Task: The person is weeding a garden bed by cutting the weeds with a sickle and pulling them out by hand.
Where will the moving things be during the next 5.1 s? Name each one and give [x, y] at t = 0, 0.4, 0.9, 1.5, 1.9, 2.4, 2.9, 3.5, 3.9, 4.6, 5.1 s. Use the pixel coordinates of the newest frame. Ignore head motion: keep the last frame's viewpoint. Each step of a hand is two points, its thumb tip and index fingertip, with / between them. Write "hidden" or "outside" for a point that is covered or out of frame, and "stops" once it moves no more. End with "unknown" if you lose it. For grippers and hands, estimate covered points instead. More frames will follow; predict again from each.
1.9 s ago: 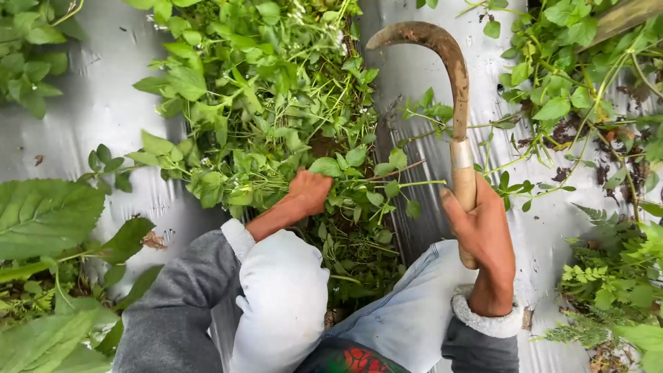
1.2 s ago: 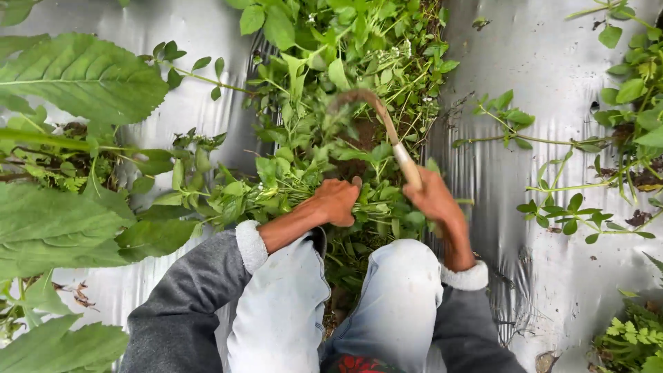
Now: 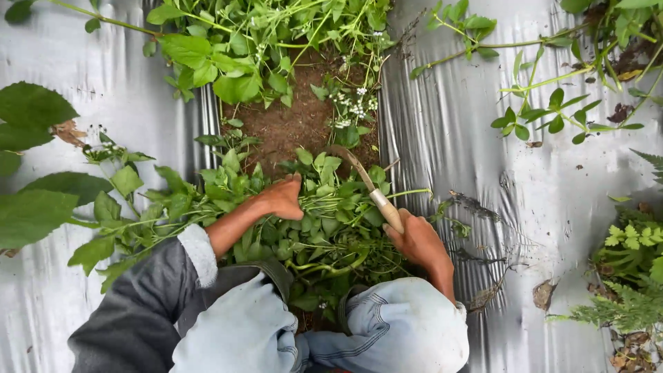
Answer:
curved sickle with wooden handle: [372, 189] [414, 176] [422, 183] [443, 201] [477, 210] [446, 125] [413, 107] [385, 152] [394, 159] [367, 135] [411, 92]
bunch of pulled leafy weeds: [285, 212] [290, 227] [297, 205] [337, 210] [341, 214] [343, 223] [343, 223] [343, 223] [342, 240] [333, 201] [332, 181]
left hand: [297, 221]/[297, 180] [308, 242]/[309, 233] [314, 220]/[311, 229] [360, 244]/[347, 244] [352, 222]/[362, 224] [409, 131]/[360, 105] [347, 107]/[352, 118] [325, 166]/[288, 153] [351, 214]/[355, 193] [354, 197]/[349, 168] [333, 162]/[332, 129]
right hand: [388, 232]/[398, 229] [407, 222]/[417, 229] [412, 231]/[420, 245] [419, 235]/[427, 250] [448, 251]/[463, 268] [418, 168]/[425, 181] [393, 150]/[398, 158] [370, 196]/[386, 203] [375, 199]/[392, 208] [355, 170]/[372, 172] [392, 135]/[407, 149]

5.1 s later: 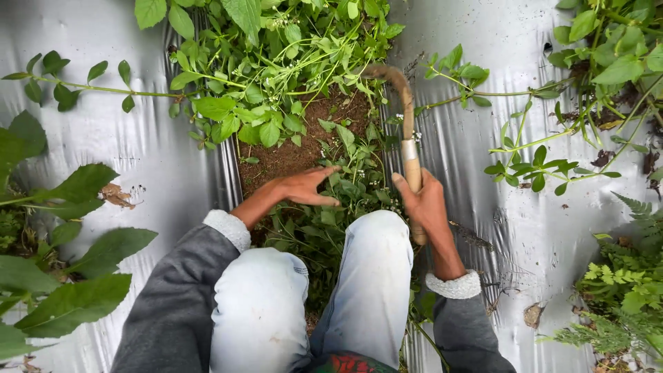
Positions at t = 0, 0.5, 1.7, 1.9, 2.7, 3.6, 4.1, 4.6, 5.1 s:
curved sickle with wooden handle: [408, 138] [431, 76] [400, 123] [394, 129] [394, 93] [372, 88] [377, 92] [374, 85] [371, 93]
clump of thin-stemmed weeds with white flowers: [269, 83] [269, 83] [252, 76] [247, 74] [240, 75] [238, 75] [236, 81] [238, 79] [236, 71]
left hand: [340, 205]/[338, 168] [351, 141]/[361, 124] [310, 99]/[328, 67] [290, 98]/[304, 73] [266, 108]/[275, 96] [261, 111]/[266, 102] [261, 118]/[266, 112] [260, 117]/[264, 109] [260, 112]/[264, 105]
right hand: [391, 178]/[406, 188] [400, 119]/[400, 135] [358, 148]/[361, 154] [353, 156]/[362, 156] [363, 125]/[368, 126] [350, 127]/[368, 122] [353, 133]/[357, 134] [358, 129]/[363, 127] [353, 130]/[370, 127]

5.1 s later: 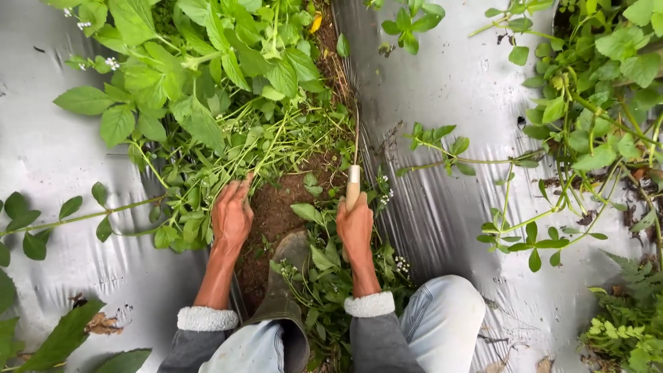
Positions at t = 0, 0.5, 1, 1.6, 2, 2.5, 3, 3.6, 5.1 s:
curved sickle with wooden handle: [355, 163] [381, 171] [374, 163] [354, 159] [364, 183] [373, 185] [360, 214] [384, 165] [398, 194]
left hand: [245, 198]/[249, 190] [243, 197]/[247, 189] [240, 197]/[243, 189] [241, 200]/[246, 193] [239, 198]/[245, 190] [242, 199]/[246, 192] [272, 205]/[264, 185] [329, 242]/[339, 212] [340, 219]/[344, 207]
right hand: [343, 202]/[358, 194] [362, 205]/[366, 220] [363, 195]/[354, 215] [348, 192]/[339, 207] [358, 215]/[348, 233] [361, 217]/[351, 233] [353, 247]/[339, 263] [390, 203]/[398, 226] [377, 214]/[380, 228]

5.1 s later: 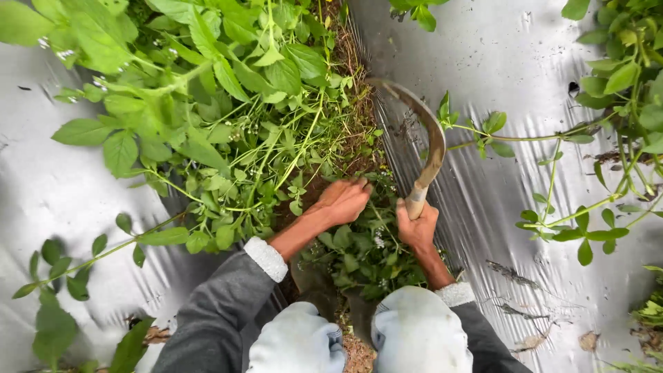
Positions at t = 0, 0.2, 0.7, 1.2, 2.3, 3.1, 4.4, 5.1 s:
curved sickle with wooden handle: [425, 176] [417, 142] [428, 159] [424, 159] [393, 187] [390, 166] [379, 163] [363, 156]
clump of thin-stemmed weeds with white flowers: [238, 176] [238, 176] [238, 176] [242, 161] [234, 182] [235, 181] [227, 173] [224, 172]
left hand: [363, 204]/[366, 191] [381, 149]/[389, 129] [333, 142]/[330, 139] [336, 128]/[350, 92] [299, 194]/[306, 172] [310, 210]/[298, 177] [300, 216]/[290, 178] [296, 210]/[292, 180]
right hand: [403, 200]/[406, 214] [398, 171]/[398, 184] [402, 193]/[404, 206] [406, 191]/[400, 205] [393, 213]/[388, 235] [389, 190]/[379, 210] [380, 192]/[372, 208] [364, 182]/[356, 200]

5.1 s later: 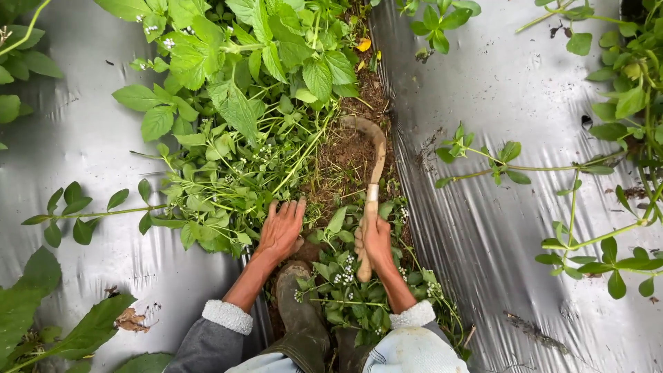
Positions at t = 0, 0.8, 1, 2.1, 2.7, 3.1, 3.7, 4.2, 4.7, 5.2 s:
curved sickle with wooden handle: [374, 183] [372, 151] [368, 192] [351, 221] [362, 199] [360, 199] [385, 185] [367, 212] [365, 205] [374, 184]
clump of thin-stemmed weeds with white flowers: [240, 181] [239, 183] [237, 185] [230, 180] [223, 185] [227, 194] [245, 215] [241, 216] [236, 209] [237, 210]
left hand: [301, 235]/[302, 202] [292, 232]/[302, 209] [291, 233]/[299, 216] [298, 177]/[327, 151] [293, 182]/[294, 179] [301, 203]/[301, 202] [295, 257]/[294, 239] [296, 282]/[294, 243] [288, 242]/[293, 236] [293, 245]/[296, 236]
right hand: [373, 209]/[362, 228] [363, 174]/[351, 190] [368, 217]/[357, 235] [353, 244]/[358, 270] [362, 226]/[361, 244] [361, 228]/[359, 245] [381, 213]/[371, 231] [374, 241]/[369, 261] [364, 235]/[364, 258] [370, 211]/[362, 232]

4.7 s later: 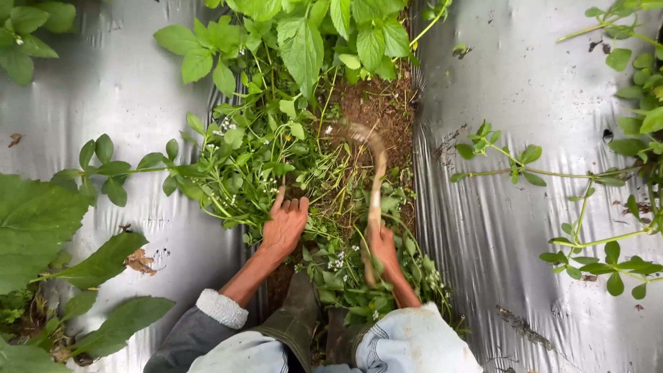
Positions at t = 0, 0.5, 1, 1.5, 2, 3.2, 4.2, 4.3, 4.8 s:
curved sickle with wooden handle: [376, 190] [388, 171] [370, 178] [381, 166] [358, 191] [369, 216] [386, 186] [378, 182] [357, 187]
clump of thin-stemmed weeds with white flowers: [249, 174] [247, 177] [248, 180] [246, 177] [247, 174] [231, 160] [222, 171] [220, 176] [221, 195]
left hand: [294, 215]/[301, 210] [296, 220]/[302, 212] [294, 215]/[301, 207] [295, 230]/[303, 221] [285, 226]/[298, 202] [304, 183]/[307, 176] [287, 204]/[290, 193] [281, 212]/[283, 204] [266, 248]/[266, 208]
right hand: [371, 219]/[367, 241] [380, 196]/[369, 216] [368, 202]/[363, 223] [375, 188]/[363, 205] [361, 219]/[362, 239] [377, 242]/[373, 264] [386, 211]/[375, 231] [379, 209]/[371, 229] [362, 210]/[360, 231]

